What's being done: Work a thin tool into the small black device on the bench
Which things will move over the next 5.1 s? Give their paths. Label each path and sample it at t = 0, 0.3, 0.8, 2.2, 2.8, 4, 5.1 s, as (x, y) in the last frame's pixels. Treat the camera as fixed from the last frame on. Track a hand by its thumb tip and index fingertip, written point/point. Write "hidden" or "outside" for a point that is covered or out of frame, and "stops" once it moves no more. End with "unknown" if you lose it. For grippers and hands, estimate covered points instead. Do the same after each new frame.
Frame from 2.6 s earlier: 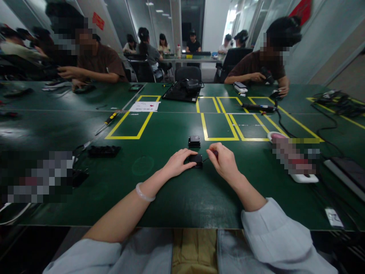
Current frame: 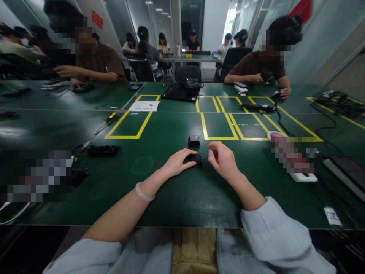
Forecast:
right hand: (210, 151)/(207, 148) (206, 152)/(208, 153) (206, 154)/(208, 155) (207, 151)/(210, 151) stops

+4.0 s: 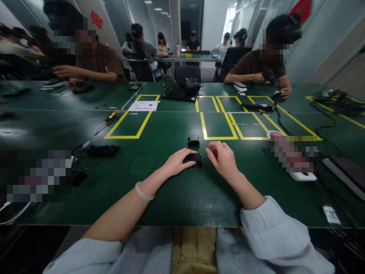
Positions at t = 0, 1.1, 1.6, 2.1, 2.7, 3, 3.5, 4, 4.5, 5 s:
right hand: (208, 150)/(207, 149) (209, 150)/(208, 149) (207, 151)/(208, 150) (207, 151)/(209, 150) (207, 151)/(208, 149) (209, 150)/(207, 149) (208, 151)/(207, 151) (207, 152)/(207, 151) (207, 153)/(208, 153) (206, 153)/(208, 156)

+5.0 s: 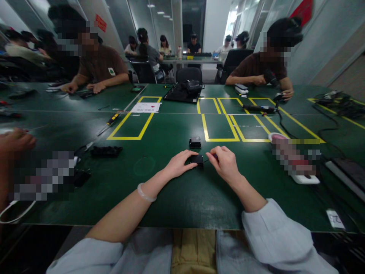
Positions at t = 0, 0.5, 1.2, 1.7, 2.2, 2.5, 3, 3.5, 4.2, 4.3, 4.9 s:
right hand: (207, 155)/(210, 158) (208, 154)/(211, 156) (211, 151)/(209, 149) stops

